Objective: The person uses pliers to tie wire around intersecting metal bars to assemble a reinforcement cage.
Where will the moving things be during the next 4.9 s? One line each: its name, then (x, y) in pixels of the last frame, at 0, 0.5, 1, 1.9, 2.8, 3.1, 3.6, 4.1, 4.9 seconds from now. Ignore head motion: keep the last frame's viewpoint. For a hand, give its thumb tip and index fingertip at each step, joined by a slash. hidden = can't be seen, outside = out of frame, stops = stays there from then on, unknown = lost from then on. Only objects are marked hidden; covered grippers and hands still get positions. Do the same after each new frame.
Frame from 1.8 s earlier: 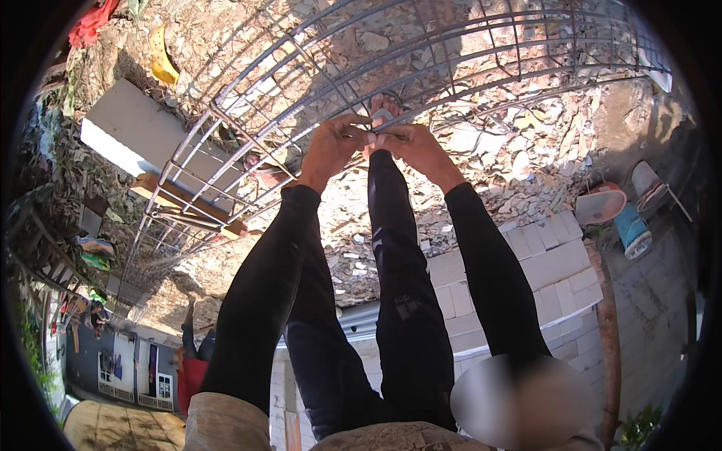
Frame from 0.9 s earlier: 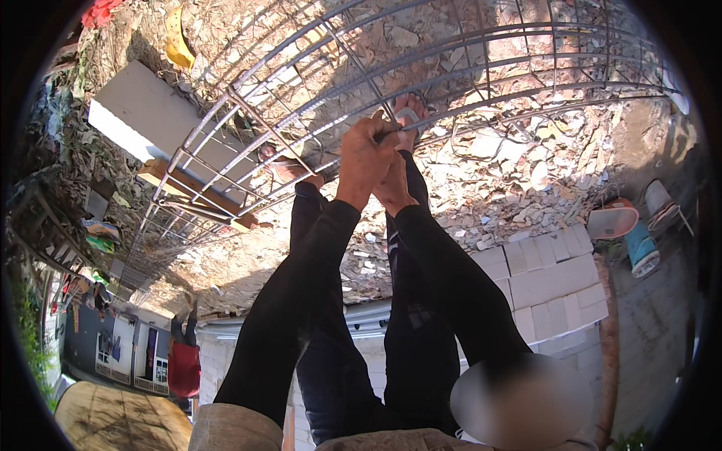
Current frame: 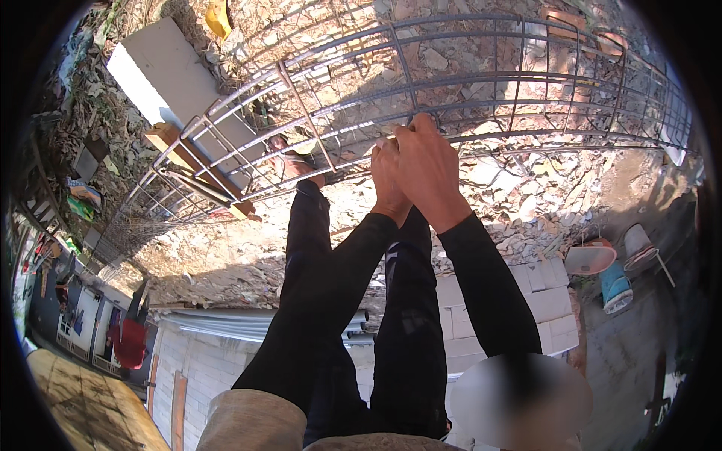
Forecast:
metal pincer pliers: (199, 185) (199, 185) (199, 185) (199, 185) (214, 186) (221, 224) (453, 215) (441, 186) (435, 179)
thin tie wire: (404, 131) (422, 155) (424, 148) (446, 150) hidden hidden (408, 153) (416, 143) (415, 139)
left hand: (424, 154)/(415, 143) (420, 151)/(418, 141) (417, 151)/(415, 145) (439, 150)/(436, 149) (202, 172)/(194, 183) (216, 219)/(212, 211) (398, 161)/(385, 145) (417, 137)/(405, 136) (417, 134)/(402, 136)
right hand: (397, 141)/(405, 134) (422, 154)/(428, 162) (430, 154)/(425, 156) (451, 160)/(445, 164) (322, 261)/(345, 218) (260, 277)/(271, 239) (447, 244)/(458, 214) (442, 219)/(458, 188) (447, 209)/(449, 181)

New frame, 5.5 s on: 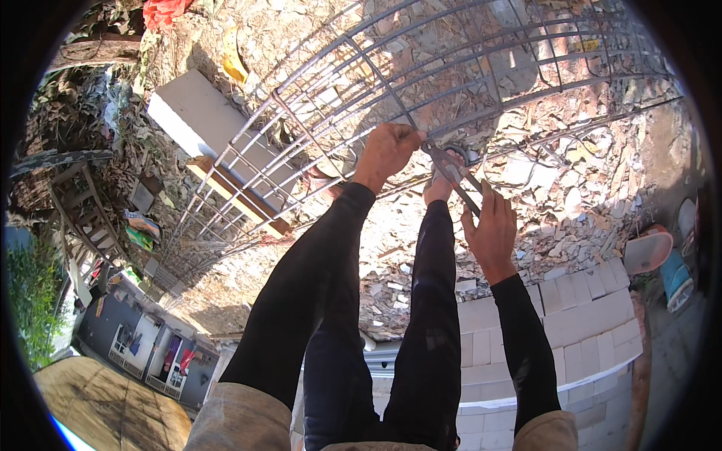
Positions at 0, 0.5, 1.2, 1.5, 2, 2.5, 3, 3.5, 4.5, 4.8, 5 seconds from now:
metal pincer pliers: (451, 174) (449, 179) (445, 186) (451, 173) (440, 183) (436, 192) (451, 203) (439, 229) (439, 102) stops
thin tie wire: (422, 140) (421, 136) (421, 138) (423, 138) (422, 138) (417, 137) (439, 219) (379, 232) (412, 239) (472, 162) (520, 171)
left hand: (423, 135)/(414, 141) (422, 134)/(414, 140) (423, 133)/(414, 141) (423, 133)/(415, 142) (423, 133)/(414, 140) (416, 136)/(407, 139) (437, 217)/(435, 224) (381, 251)/(399, 250) (413, 254)/(421, 245) (433, 223)/(432, 208) (379, 91)/(367, 79)
right hand: (470, 208)/(485, 182) (457, 202)/(456, 208) (452, 237)/(451, 195) (469, 204)/(483, 189) (435, 225)/(446, 214) (452, 209)/(430, 222) (450, 226)/(451, 220) (470, 256)/(458, 223) (461, 137)/(479, 123) (472, 176)/(461, 172) (505, 179)/(498, 172)

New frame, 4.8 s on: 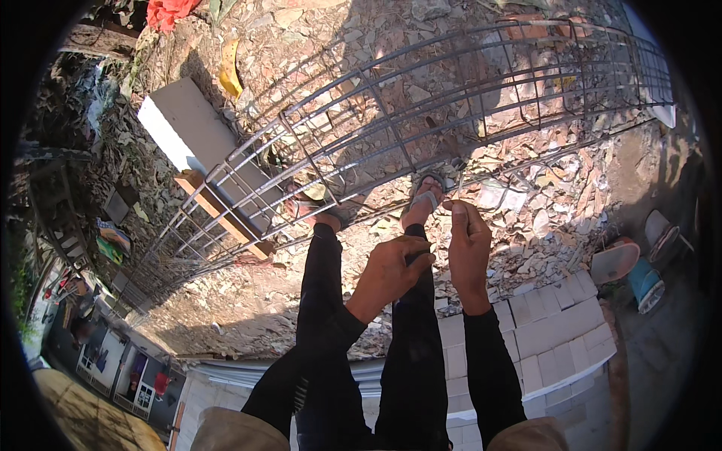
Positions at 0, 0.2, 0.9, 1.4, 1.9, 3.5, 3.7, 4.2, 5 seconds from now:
thin tie wire: (458, 192) (499, 199) (452, 178) (405, 99) (387, 108) hidden hidden (382, 127) (380, 135)
left hand: (421, 246)/(420, 233) (378, 122)/(364, 109) (390, 112)/(378, 123) (388, 117)/(382, 120) (392, 117)/(386, 117) (401, 109)/(392, 113) (420, 108)/(405, 113) (393, 109)/(379, 121) (382, 113)/(374, 118)
right hand: (458, 204)/(446, 200) (486, 206)/(479, 199) (456, 183)/(449, 175) (419, 96)/(422, 91) (395, 96)/(402, 89) (410, 114)/(414, 101) (442, 123)/(445, 109) (379, 160)/(382, 137) (369, 160)/(378, 138)

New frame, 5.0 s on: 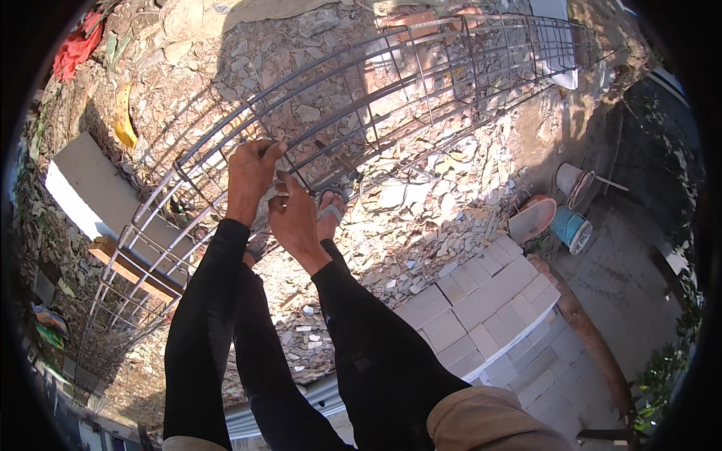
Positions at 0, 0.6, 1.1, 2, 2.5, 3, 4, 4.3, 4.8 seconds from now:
metal pincer pliers: (336, 158) (336, 158) (336, 158) (336, 158) (444, 151) (333, 152) (319, 159) stops
thin tie wire: (280, 167) (286, 155) (292, 145) (286, 148) (291, 145) (296, 145) stops
left hand: (279, 146)/(272, 151) (273, 160)/(267, 149) (285, 156)/(287, 144) (285, 154)/(284, 146) (291, 152)/(290, 145) (296, 151)/(296, 143) stops
right hand: (274, 194)/(278, 170) (244, 136)/(262, 137) (313, 149)/(306, 142) (356, 180)/(361, 160) (392, 146)/(387, 128) (365, 167)/(335, 142) (356, 166)/(335, 144) (366, 163)/(335, 143) (363, 170)/(338, 146)

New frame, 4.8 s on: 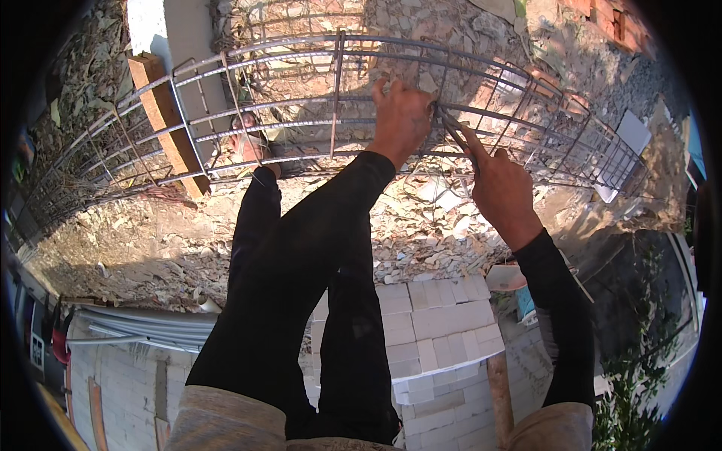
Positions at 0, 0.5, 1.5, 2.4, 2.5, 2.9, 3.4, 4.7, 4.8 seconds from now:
metal pincer pliers: (459, 136) (472, 153) (475, 148) (471, 135) (475, 134) (474, 150) (468, 138) (468, 146) (461, 145)
left hand: (429, 106)/(434, 100) (427, 107)/(434, 101) (429, 105)/(438, 102) (426, 105)/(433, 102) (427, 106)/(434, 99) (325, 121)/(332, 20) (257, 316)/(249, 297) (243, 321)/(237, 302) (243, 322)/(238, 303)
right hand: (479, 165)/(471, 133) (472, 153)/(468, 144) (484, 147)/(477, 151) (492, 164)/(507, 145) (485, 164)/(502, 158) (470, 179)/(475, 176) (478, 163)/(496, 156) (465, 185)/(477, 169) (473, 177)/(487, 158)

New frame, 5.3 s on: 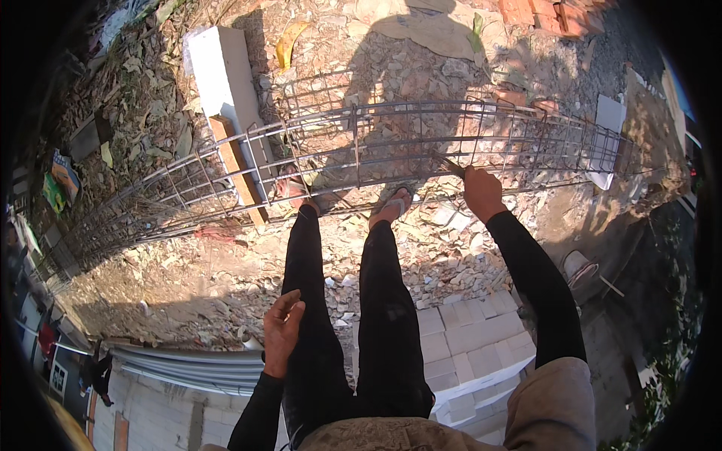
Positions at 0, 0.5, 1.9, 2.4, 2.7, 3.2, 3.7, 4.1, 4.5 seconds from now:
metal pincer pliers: (457, 170) (367, 285) (536, 383) (501, 256) (530, 186) (494, 195) (320, 219) (286, 37) (252, 0)
left hand: (303, 304)/(299, 293) (322, 289)/(312, 257) (120, 282)/(132, 268) (85, 261)/(94, 246) (68, 82)/(85, 82) unknown
right hand: (467, 176)/(471, 175) (384, 314)/(381, 316) (522, 393)/(512, 368) (492, 245)/(479, 247) (529, 173)/(516, 183) (495, 188)/(476, 190) (332, 216)/(334, 216) (312, 58)/(293, 60) (252, 23)/(247, 12)

